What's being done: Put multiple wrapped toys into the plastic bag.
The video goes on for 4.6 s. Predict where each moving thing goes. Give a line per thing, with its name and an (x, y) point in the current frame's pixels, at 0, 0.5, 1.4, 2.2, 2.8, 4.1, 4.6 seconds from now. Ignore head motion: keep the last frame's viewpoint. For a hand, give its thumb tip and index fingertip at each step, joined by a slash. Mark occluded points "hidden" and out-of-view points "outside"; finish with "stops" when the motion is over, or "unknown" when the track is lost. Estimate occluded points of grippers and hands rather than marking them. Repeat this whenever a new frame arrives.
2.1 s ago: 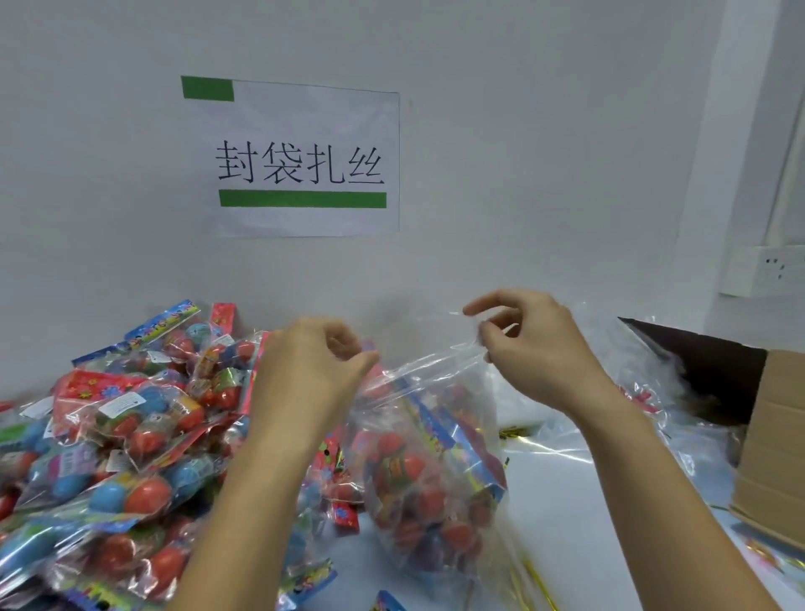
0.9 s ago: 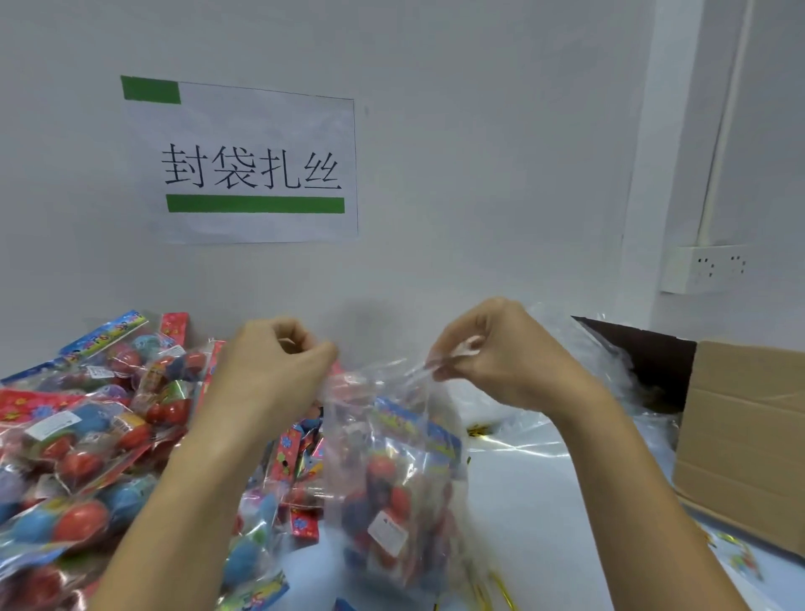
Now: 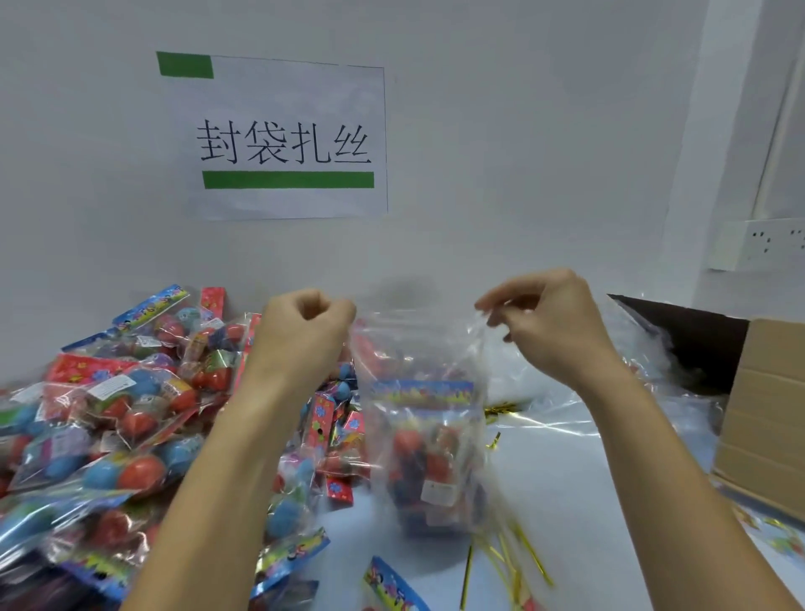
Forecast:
clear plastic bag of wrapped toys: (425, 438) (423, 434) (416, 481) (417, 491) (446, 495) (432, 506) (428, 492)
left hand: (343, 305)/(337, 326) (335, 322)/(338, 339) (385, 322)/(381, 348) (394, 361)/(403, 280) (438, 555)/(408, 484) (421, 508)/(424, 459) (435, 500)/(414, 490)
right hand: (508, 305)/(478, 300) (503, 299)/(482, 295) (419, 353)/(418, 380) (444, 393)/(432, 402) (455, 419)/(448, 422) (457, 438)/(433, 470) (470, 393)/(442, 413)

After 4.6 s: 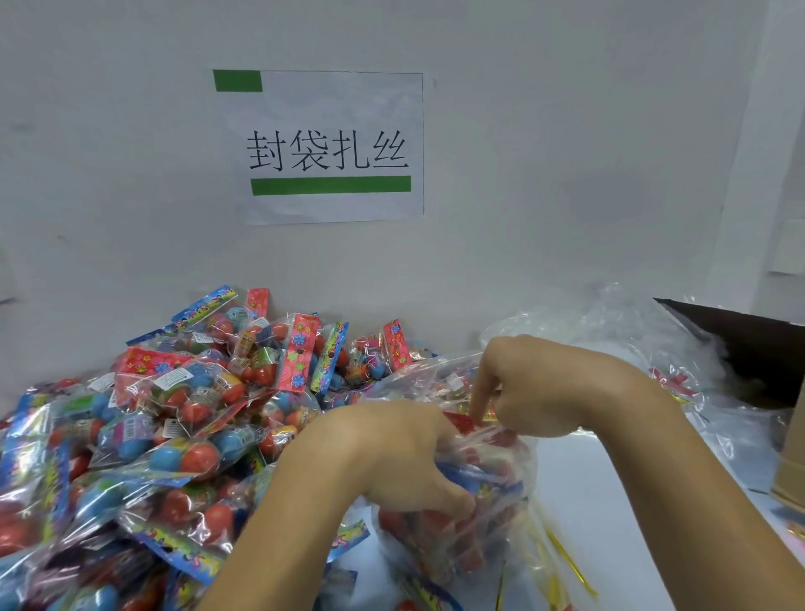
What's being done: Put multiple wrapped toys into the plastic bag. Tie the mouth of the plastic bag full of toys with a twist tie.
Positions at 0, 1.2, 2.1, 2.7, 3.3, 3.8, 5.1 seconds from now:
clear plastic bag of wrapped toys: (465, 491) (455, 487) (450, 472) (441, 465) (447, 461) (458, 469) (456, 452)
left hand: (473, 499)/(451, 489) (483, 477)/(438, 457) (428, 355)/(433, 365) (389, 362)/(414, 366) (399, 318)/(406, 322) (449, 317)/(401, 263) (427, 364)/(447, 329)
right hand: (508, 396)/(478, 415) (503, 403)/(496, 415) (490, 347)/(491, 358) (458, 348)/(470, 349) (466, 303)/(465, 327) (468, 347)/(457, 357) (411, 377)/(413, 369)

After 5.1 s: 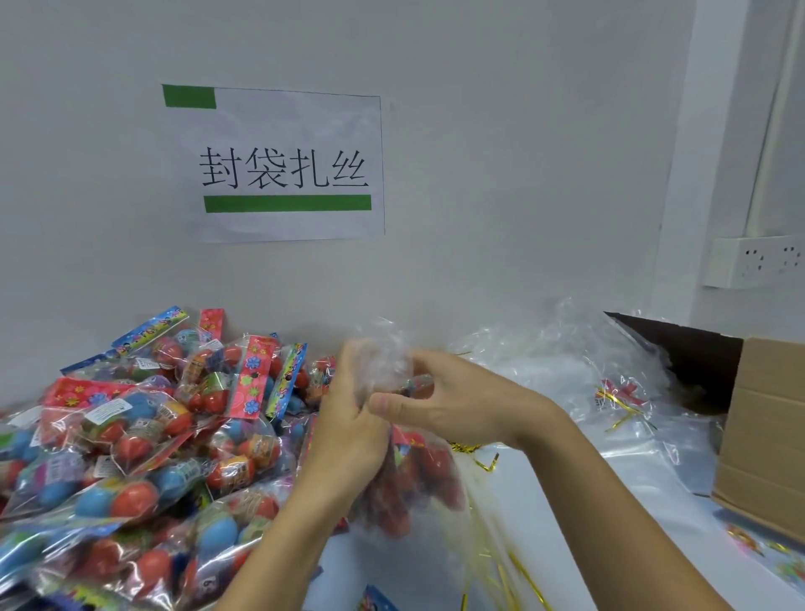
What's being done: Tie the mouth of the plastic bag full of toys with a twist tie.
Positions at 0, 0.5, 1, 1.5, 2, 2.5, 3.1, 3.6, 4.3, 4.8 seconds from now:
clear plastic bag of wrapped toys: (413, 476) (420, 499) (409, 499) (416, 475) (426, 504) (433, 494) (422, 486) (422, 481) (429, 470) (422, 487)
left hand: (384, 386)/(403, 350) (426, 421)/(402, 365) (416, 416)/(406, 447) (379, 401)/(426, 396) (429, 433)/(433, 434) (435, 406)/(440, 407) (395, 428)/(411, 436) (400, 390)/(411, 423) (394, 436)/(397, 406) (393, 389)/(424, 416)
right hand: (366, 400)/(369, 392) (399, 366)/(398, 395) (406, 354)/(404, 377) (370, 399)/(369, 408) (397, 353)/(392, 384) (412, 340)/(408, 359) (402, 354)/(393, 371) (406, 351)/(392, 378) (382, 382)/(391, 409) (388, 370)/(394, 404)

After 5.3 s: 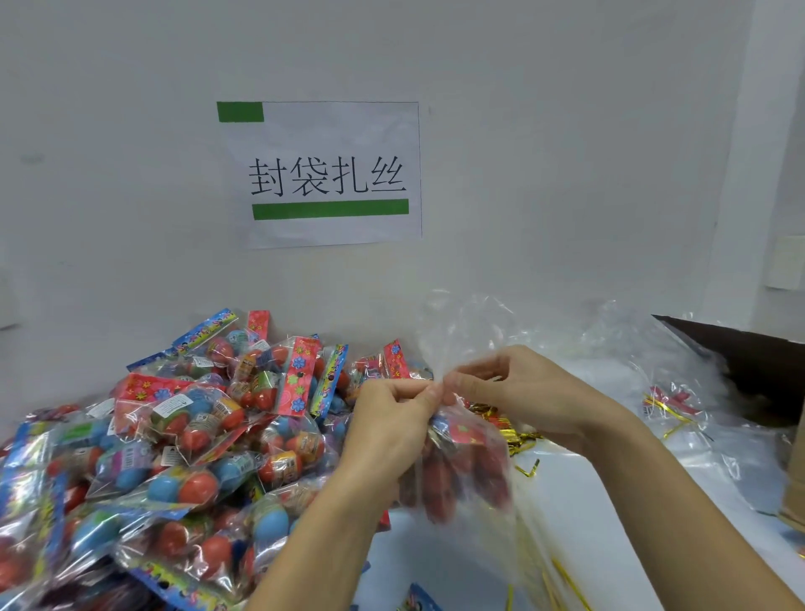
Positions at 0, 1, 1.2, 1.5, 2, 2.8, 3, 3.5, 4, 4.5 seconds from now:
clear plastic bag of wrapped toys: (458, 466) (467, 483) (453, 465) (453, 464) (475, 508) (419, 429) (413, 429) (418, 428) (432, 440) (451, 448)
gold twist tie: hidden hidden hidden hidden hidden hidden hidden hidden (465, 350) (447, 371)
left hand: (439, 380)/(461, 397) (452, 403)/(465, 408) (433, 395)/(436, 391) (452, 377)/(456, 388) (453, 402)/(476, 427) (378, 366)/(390, 363) (375, 365)/(378, 358) (384, 365)/(383, 355) (409, 373)/(404, 363) (434, 370)/(435, 360)
right hand: (438, 377)/(432, 396) (440, 383)/(450, 397) (436, 388)/(432, 394) (435, 379)/(449, 397) (447, 388)/(449, 405) (498, 379)/(491, 375) (513, 440)/(517, 441) (522, 470)/(524, 471) (466, 358)/(465, 366) (453, 373)/(441, 383)

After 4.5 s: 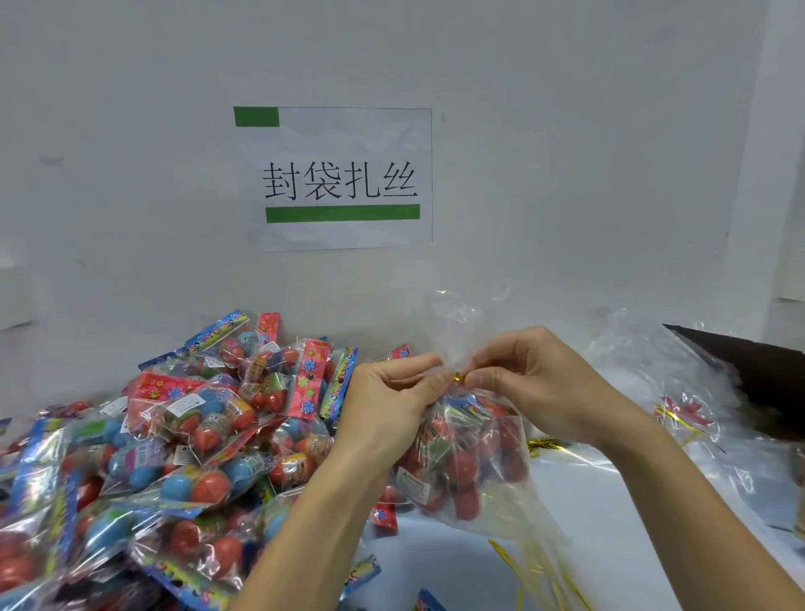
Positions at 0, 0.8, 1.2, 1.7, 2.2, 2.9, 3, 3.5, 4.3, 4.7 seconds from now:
gold twist tie: (459, 377) (454, 380) (449, 375) (448, 378) (441, 375) (436, 375) (437, 385) (439, 391) (427, 388) (430, 384)
left hand: (446, 375)/(446, 365) (445, 383)/(455, 372) (442, 380)/(454, 371) (446, 383)/(451, 374) (441, 380)/(432, 377) (434, 370)/(431, 373) (436, 368)/(430, 374) (440, 371)/(440, 381) (426, 364)/(429, 377) (438, 362)/(431, 377)
right hand: (465, 378)/(454, 388) (455, 378)/(452, 383) (451, 375)/(449, 377) (449, 382)/(450, 382) (440, 381)/(440, 378) (438, 374)/(437, 381) (444, 377)/(439, 383) (444, 388)/(439, 386) (431, 383)/(429, 383) (438, 380)/(432, 380)

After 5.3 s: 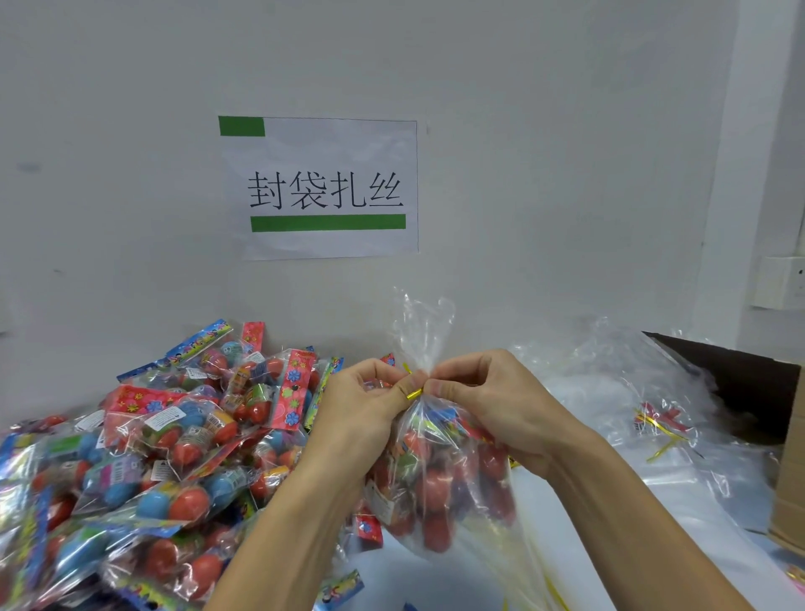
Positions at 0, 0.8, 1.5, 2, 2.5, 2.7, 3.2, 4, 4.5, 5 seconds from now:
clear plastic bag of wrapped toys: (443, 471) (466, 468) (456, 471) (446, 473) (435, 456) (424, 446) (423, 452) (471, 518) (468, 505) (455, 503)
gold twist tie: (416, 392) (441, 376) (437, 380) (425, 395) (463, 369) (446, 353) (441, 352) (464, 338) (435, 356) (450, 335)
left hand: (432, 370)/(420, 392) (436, 377)/(442, 381) (428, 380)/(431, 381) (431, 403)/(428, 380) (409, 391)/(415, 370) (399, 385)/(406, 369) (402, 365)/(417, 383) (503, 444)/(503, 428) (494, 435)/(481, 407) (456, 431)/(461, 442)
right hand: (421, 387)/(415, 390) (441, 378)/(441, 401) (441, 380)/(444, 407) (434, 393)/(431, 415) (471, 370)/(468, 387) (454, 356)/(451, 373) (444, 356)/(447, 371) (458, 358)/(454, 359) (439, 362)/(429, 382) (445, 347)/(442, 365)

